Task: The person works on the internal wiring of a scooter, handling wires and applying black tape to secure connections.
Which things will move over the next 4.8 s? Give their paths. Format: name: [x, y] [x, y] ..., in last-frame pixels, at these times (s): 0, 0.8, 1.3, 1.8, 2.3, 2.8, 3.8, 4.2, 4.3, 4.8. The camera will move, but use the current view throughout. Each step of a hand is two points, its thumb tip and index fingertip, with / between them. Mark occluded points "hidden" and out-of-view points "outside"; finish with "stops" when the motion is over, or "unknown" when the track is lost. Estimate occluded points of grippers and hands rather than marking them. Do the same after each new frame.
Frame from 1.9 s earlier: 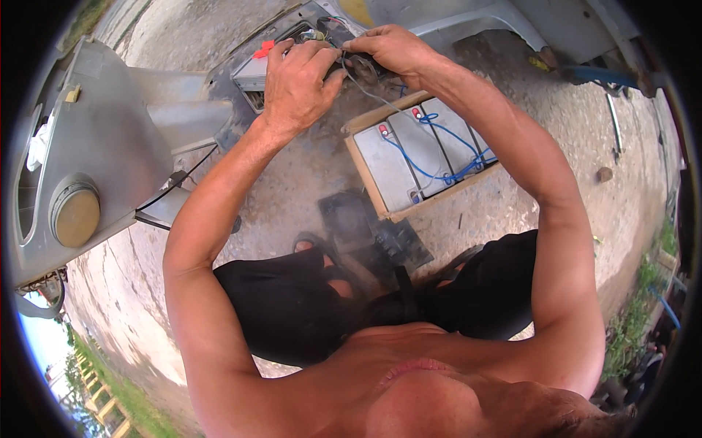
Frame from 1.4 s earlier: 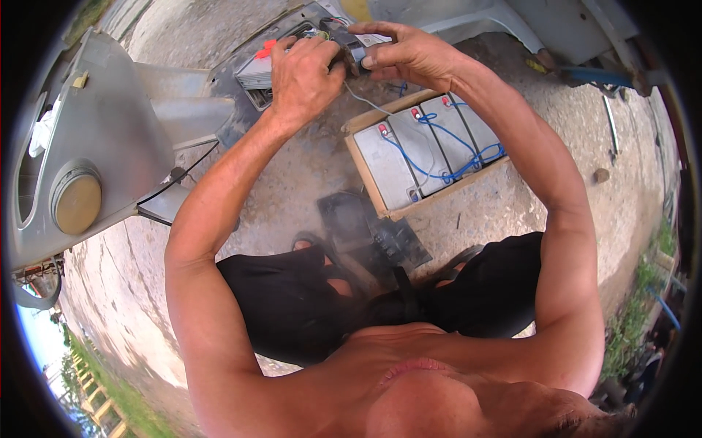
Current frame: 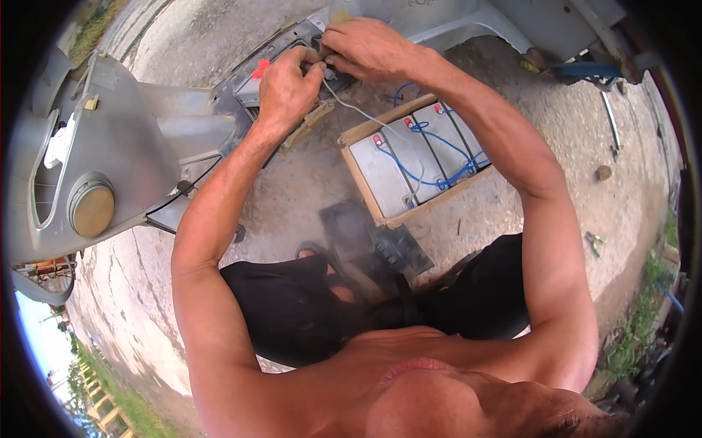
black electrical tape roll: [326, 49] [342, 70] [327, 49] [335, 60] [318, 60] [334, 42] [335, 43] [349, 35] [352, 33] [358, 33]
bundle of multicolored wires: [310, 61] [319, 54] [313, 63] [316, 56] [314, 58] [312, 61] [305, 81] stops
left hand: [319, 65]/[313, 60] [319, 63]/[315, 58] [321, 68]/[316, 62] [320, 64]/[316, 62] [319, 66]/[319, 59] [321, 71]/[316, 68] [313, 58]/[312, 55] [307, 52]/[306, 50] [303, 51]/[305, 48] [310, 52]/[311, 50]
right hand: [335, 61]/[335, 50] [346, 65]/[341, 73] [337, 65]/[327, 49] [328, 63]/[333, 60] [327, 67]/[322, 54] [321, 52]/[322, 43] [325, 59]/[330, 44] [326, 51]/[341, 49] [328, 47]/[341, 51] [334, 45]/[339, 42]

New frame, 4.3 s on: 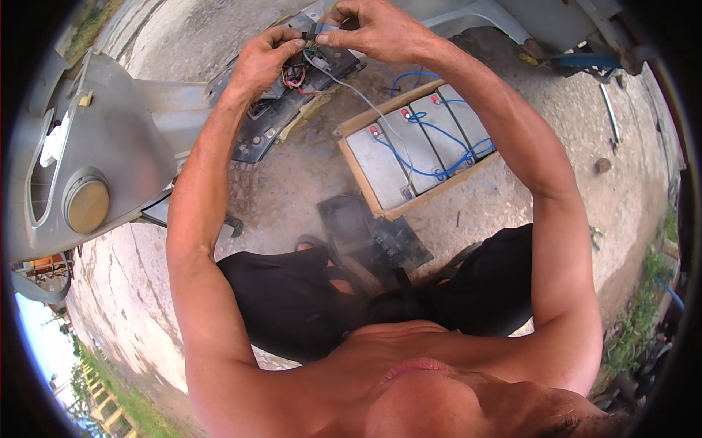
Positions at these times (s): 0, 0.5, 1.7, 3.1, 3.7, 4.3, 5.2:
gray cable with white connector: [371, 103] [371, 103] [372, 102] [374, 105] [406, 129] [383, 102] [392, 103]
left hand: [299, 43]/[301, 40] [306, 44]/[307, 42] [316, 41]/[309, 43] [310, 42]/[308, 41] [293, 68]/[298, 54] [280, 69]/[288, 61] [276, 69]/[285, 62]
right hand: [324, 38]/[336, 41] [329, 35]/[334, 33] [303, 223]/[320, 201] [349, 64]/[347, 66] [331, 65]/[337, 51] [344, 41]/[349, 37] [345, 43]/[350, 44]

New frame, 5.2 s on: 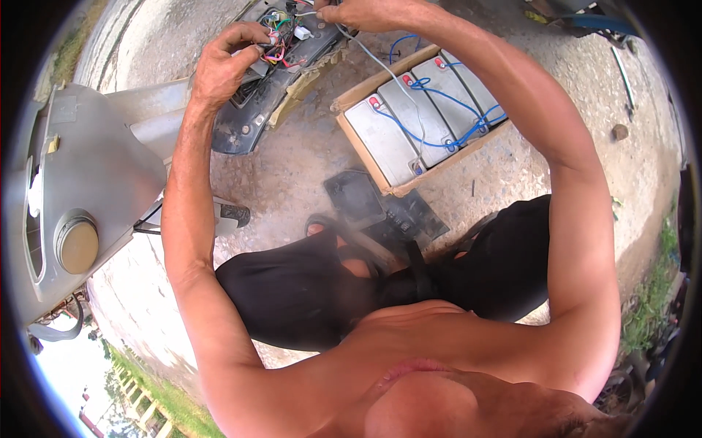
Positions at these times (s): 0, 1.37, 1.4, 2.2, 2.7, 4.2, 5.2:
gray cable with white connector: [388, 70] [373, 76] [372, 76] [394, 106] [382, 78] [373, 73] [425, 96]
left hand: [255, 50]/[264, 41] [259, 32]/[258, 26] [259, 31]/[258, 25] unknown
right hand: [326, 11]/[333, 10] [316, 16]/[307, 10] [315, 15]/[306, 9] [317, 21]/[312, 16] [320, 19]/[309, 10] [308, 13]/[308, 8] [308, 36]/[307, 28]

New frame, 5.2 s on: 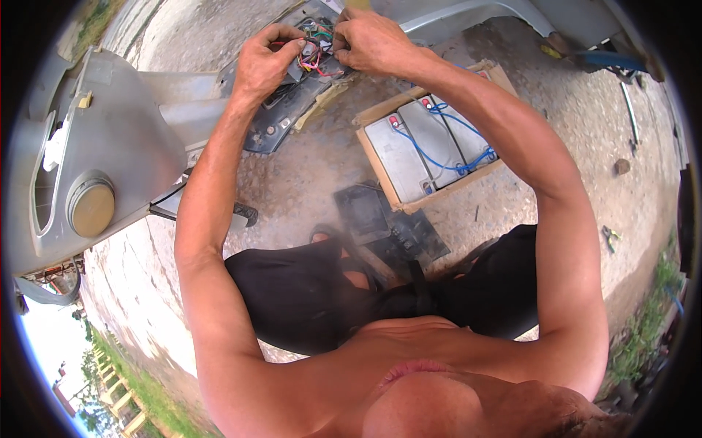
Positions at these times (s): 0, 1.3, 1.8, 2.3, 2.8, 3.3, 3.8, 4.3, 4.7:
silver controller box: [292, 72] [292, 72] [272, 60] [284, 58] [277, 60] [275, 62] [268, 44] stops
bundle of multicolored wires: [315, 48] [312, 49] [312, 52] [313, 42] [306, 42] [304, 47] [305, 31] [297, 34] [297, 36]
gray cable with white connector: [422, 131] [422, 131] [422, 131] [422, 131] [422, 131] [422, 131] [391, 93] stops
right hand: [341, 51]/[340, 43] [334, 68]/[336, 63] [344, 71]/[339, 67] [342, 74]/[338, 67] [335, 66]/[339, 57] [341, 70]/[342, 63] [347, 36]/[346, 29] [329, 39]/[324, 30] [333, 46]/[331, 36]

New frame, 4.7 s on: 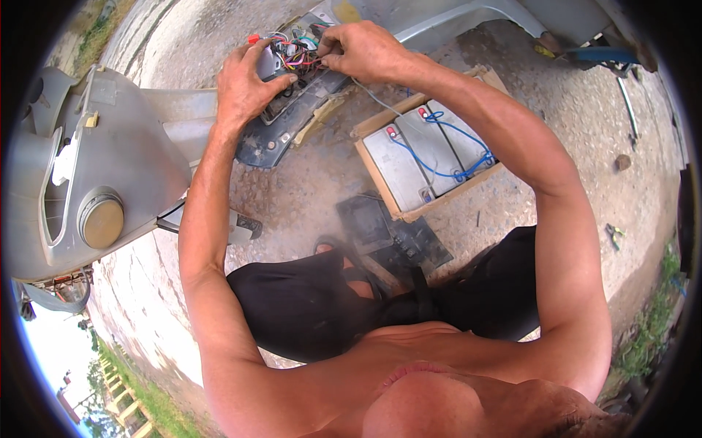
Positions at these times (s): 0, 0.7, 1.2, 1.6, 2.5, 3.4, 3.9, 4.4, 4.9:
silver controller box: [265, 65] [242, 61] stops
gray cable with white connector: [386, 106] [382, 105] [369, 108] [369, 108] [377, 105] [374, 104] [406, 145] stops
left hand: [290, 75]/[269, 40] [309, 77]/[305, 72] [283, 91]/[280, 87] [278, 96]/[277, 89] [260, 65]/[261, 63] [256, 64]/[255, 59] [254, 63]/[257, 60] [273, 83]/[274, 79] [291, 81]/[294, 73]
right hand: [330, 60]/[327, 51] [331, 63]/[331, 49] [355, 48]/[351, 38] [324, 64]/[331, 48] [308, 42]/[319, 38] [321, 54]/[328, 42] [301, 90]/[303, 87] [313, 94]/[302, 87] [317, 96]/[305, 91]

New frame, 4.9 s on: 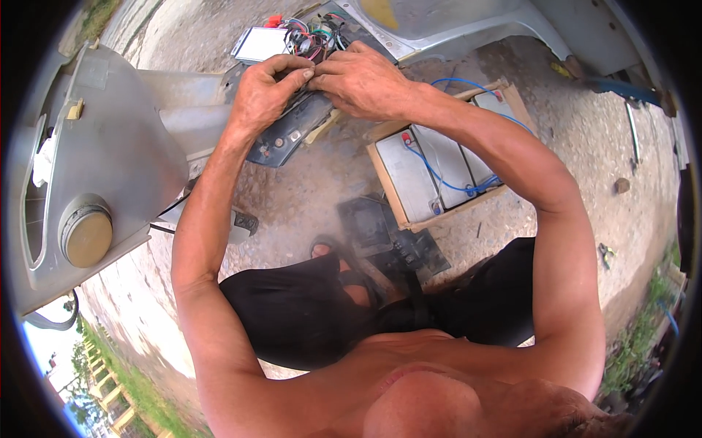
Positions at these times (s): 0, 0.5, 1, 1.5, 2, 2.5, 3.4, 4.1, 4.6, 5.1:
black electrical tape roll: hidden hidden hidden hidden hidden hidden [386, 45] [356, 32] [344, 27] [348, 35]
bundle of multicolored wires: [313, 39] [311, 47] [308, 47] [308, 49] [314, 47] [315, 40] [335, 54] [318, 50] [310, 45] [310, 46]
gray cable with white connector: [423, 155] [395, 105] [397, 107] [403, 102] [411, 98] [412, 101] [415, 109] [413, 107] [408, 106] [404, 103]
left hand: [307, 73]/[309, 65] [287, 67]/[281, 67] [284, 68]/[280, 69] [295, 73]/[290, 72] [289, 70]/[279, 57] [308, 83]/[308, 74] [359, 51]/[364, 25] [350, 55]/[335, 35] [329, 35]/[321, 20] [325, 48]/[318, 37]
right hand: [333, 93]/[320, 86] [359, 44]/[354, 35] [347, 42]/[348, 31] [341, 45]/[339, 37] [340, 43]/[344, 43] [337, 38]/[342, 39] outside [369, 15]/[345, 16] [361, 29]/[352, 23] [351, 52]/[343, 39]

